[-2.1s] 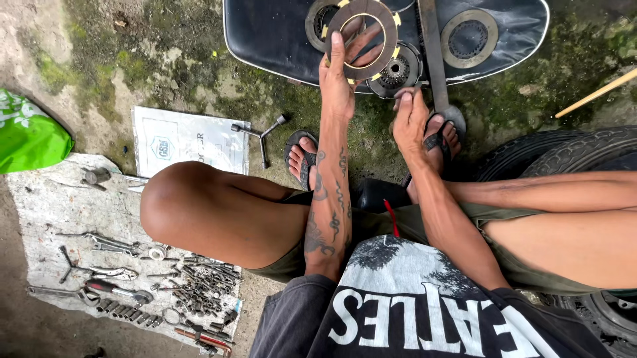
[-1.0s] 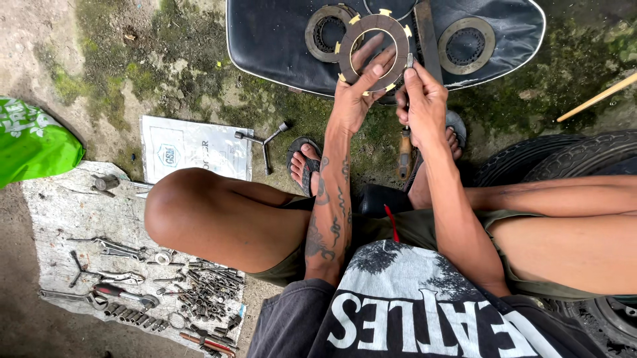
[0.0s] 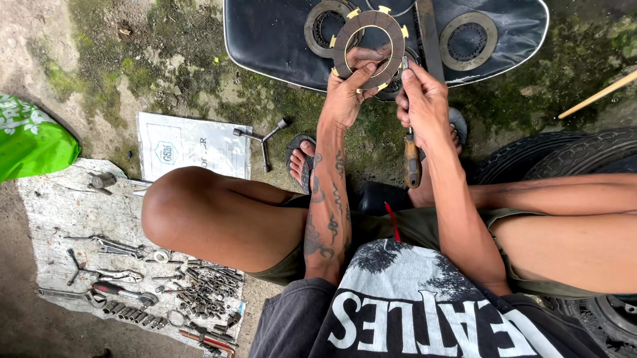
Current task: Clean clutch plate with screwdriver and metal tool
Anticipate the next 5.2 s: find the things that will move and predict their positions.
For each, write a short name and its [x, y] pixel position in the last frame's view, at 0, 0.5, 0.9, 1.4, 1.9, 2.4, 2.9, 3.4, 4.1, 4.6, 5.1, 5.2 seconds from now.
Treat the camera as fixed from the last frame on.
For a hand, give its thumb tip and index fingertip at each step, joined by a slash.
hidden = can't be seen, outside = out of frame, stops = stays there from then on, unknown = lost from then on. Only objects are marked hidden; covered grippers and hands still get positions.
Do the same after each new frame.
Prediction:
brown clutch plate with yellow tabs: [368, 50] [372, 48] [374, 47] [369, 49] [376, 53] [380, 58] [381, 63] [375, 48] [367, 49] [367, 48] [362, 49] [368, 52]
screwdriver with orange handle: [409, 129] [409, 127] [410, 126] [409, 125] [418, 128] [416, 122] [413, 118] [431, 113] [395, 106] [392, 115] [405, 101] [416, 97]
left hand: [377, 65]/[379, 61] [381, 65]/[382, 62] [382, 62]/[384, 60] [377, 64]/[378, 61] [380, 68]/[384, 67] [366, 48]/[387, 50] [346, 39]/[367, 35] [375, 56]/[384, 35] [370, 58]/[379, 43] [368, 56]/[380, 39] [364, 56]/[374, 40] [366, 58]/[380, 41]
right hand: [403, 76]/[410, 59] [407, 71]/[415, 55] [409, 71]/[413, 51] [405, 70]/[409, 52] [411, 68]/[418, 51] [421, 61]/[414, 54] [414, 68]/[413, 73] [448, 49]/[438, 54] [408, 78]/[396, 85] [396, 89]/[386, 98] [405, 92]/[397, 80] [420, 75]/[408, 69]

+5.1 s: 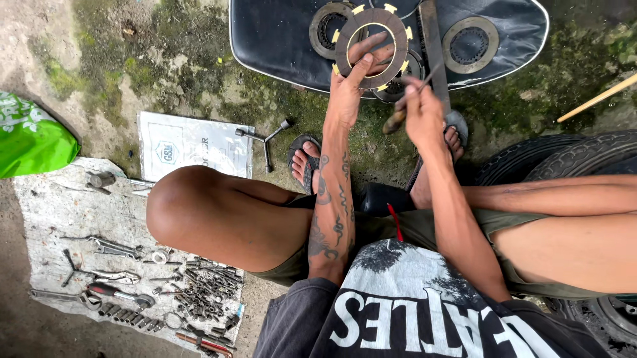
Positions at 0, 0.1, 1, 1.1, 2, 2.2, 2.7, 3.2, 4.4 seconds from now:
brown clutch plate with yellow tabs: [371, 49] [378, 52] [401, 52] [397, 50] [384, 41] [379, 42] [373, 40] [373, 38] [356, 72]
screwdriver with orange handle: [410, 101] [422, 97] [432, 100] [428, 103] [415, 106] [409, 125] [404, 118] [413, 115] [391, 97]
left hand: [374, 55]/[383, 39] [375, 56]/[389, 40] [404, 70]/[408, 42] [403, 71]/[407, 45] [391, 59]/[395, 38] [387, 58]/[389, 39] [380, 56]/[383, 38] [381, 57]/[384, 37] [353, 72]/[343, 88]
right hand: [410, 92]/[402, 81] [426, 76]/[414, 70] [433, 62]/[428, 77] [456, 64]/[423, 73] [427, 74]/[405, 85] [432, 72]/[418, 75] [406, 79]/[398, 76] [408, 79]/[410, 64] [388, 96]/[390, 94]

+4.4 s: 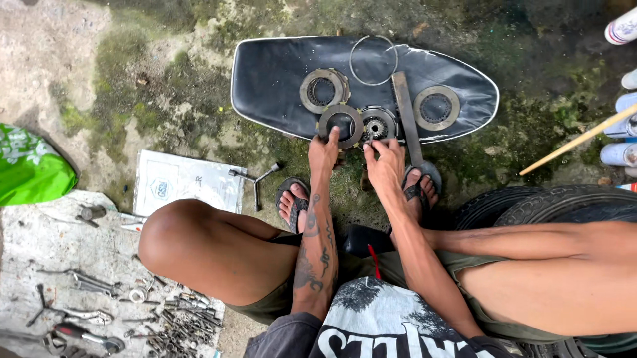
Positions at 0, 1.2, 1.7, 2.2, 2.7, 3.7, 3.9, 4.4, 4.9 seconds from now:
left hand: [337, 127]/[329, 139] [389, 119]/[396, 117] [385, 120]/[391, 110] [373, 163]/[379, 156] [351, 189]/[355, 182] [314, 142]/[321, 136] [304, 141]/[310, 134] [288, 140]/[299, 134] [296, 142]/[311, 138]
right hand: [367, 148]/[369, 146] [403, 135]/[398, 125] [405, 126]/[396, 119] [373, 166]/[372, 161] [356, 188]/[353, 186] [320, 146]/[314, 151] [308, 140]/[305, 147] [300, 134]/[298, 139] [313, 139]/[310, 146]

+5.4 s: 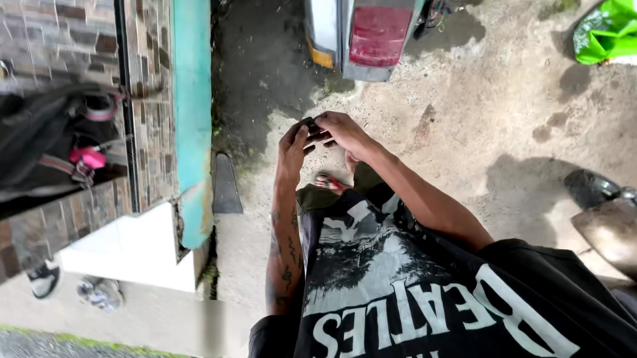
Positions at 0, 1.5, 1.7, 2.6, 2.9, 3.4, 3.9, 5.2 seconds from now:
left hand: [305, 126]/[312, 119] [297, 144]/[302, 138] [302, 136]/[305, 134] [314, 149]/[316, 138] [330, 141]/[333, 133] [328, 147]/[329, 137] [343, 153]/[345, 146] [327, 85]/[331, 86]
right hand: [317, 120]/[314, 124] [306, 131]/[304, 131] [309, 124]/[305, 126] [329, 132]/[325, 131] [341, 124]/[336, 126] [340, 132]/[334, 136] [358, 143]/[352, 144] [328, 68]/[330, 82]

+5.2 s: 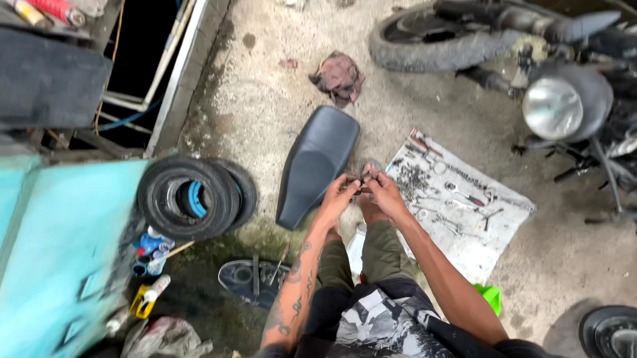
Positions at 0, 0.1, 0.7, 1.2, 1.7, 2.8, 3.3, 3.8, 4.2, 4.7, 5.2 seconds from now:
dirty pinkish-brown rag: [337, 78] [337, 78] [377, 123] [311, 176] [321, 184] [349, 126] [369, 101] [374, 125] [390, 109] [397, 124] [405, 143]
left hand: [359, 182]/[360, 182] [356, 184]/[355, 182] [362, 155]/[353, 154] [300, 158]/[304, 162] [316, 179]/[324, 184] [344, 126]/[339, 127] [365, 109]/[349, 115] [373, 105]/[362, 98] [378, 100]/[375, 99] [390, 119]/[386, 117] [415, 140]/[409, 147]
right hand: [364, 178]/[361, 182] [362, 180]/[359, 182] [370, 151]/[387, 127] [312, 186]/[315, 170] [322, 180]/[343, 173] [346, 128]/[360, 111] [357, 109]/[368, 100] [361, 114]/[371, 105] [386, 113]/[390, 93] [399, 122]/[405, 103] unknown

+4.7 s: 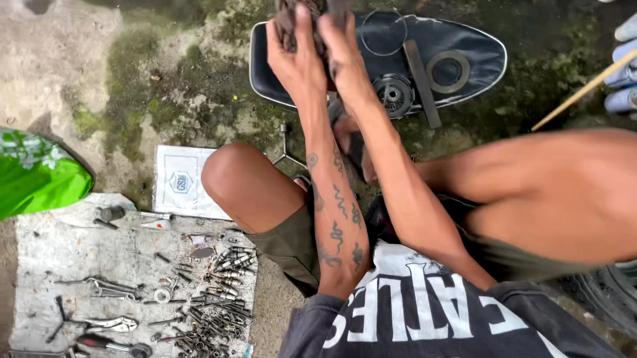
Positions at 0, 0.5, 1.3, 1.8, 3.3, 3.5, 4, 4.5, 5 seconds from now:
screwdriver with orange handle: hidden hidden hidden [351, 144] hidden [402, 109] [393, 130] [402, 155] [402, 155]
dirty pinkish-brown rag: [311, 22] [348, 60] [383, 97] [446, 130] [464, 149] stops
round metal clutch hub: [392, 95] [392, 95] [392, 95] [392, 95] [427, 141] [442, 149] [434, 148] [406, 150] [431, 137]
left hand: [301, 18]/[300, 19] [371, 61]/[364, 74] [369, 84]/[364, 85] [428, 127]/[428, 124] [384, 106]/[381, 107] [396, 108]/[392, 107] [390, 113]/[381, 111] [379, 108]/[375, 107] [357, 89]/[350, 89]

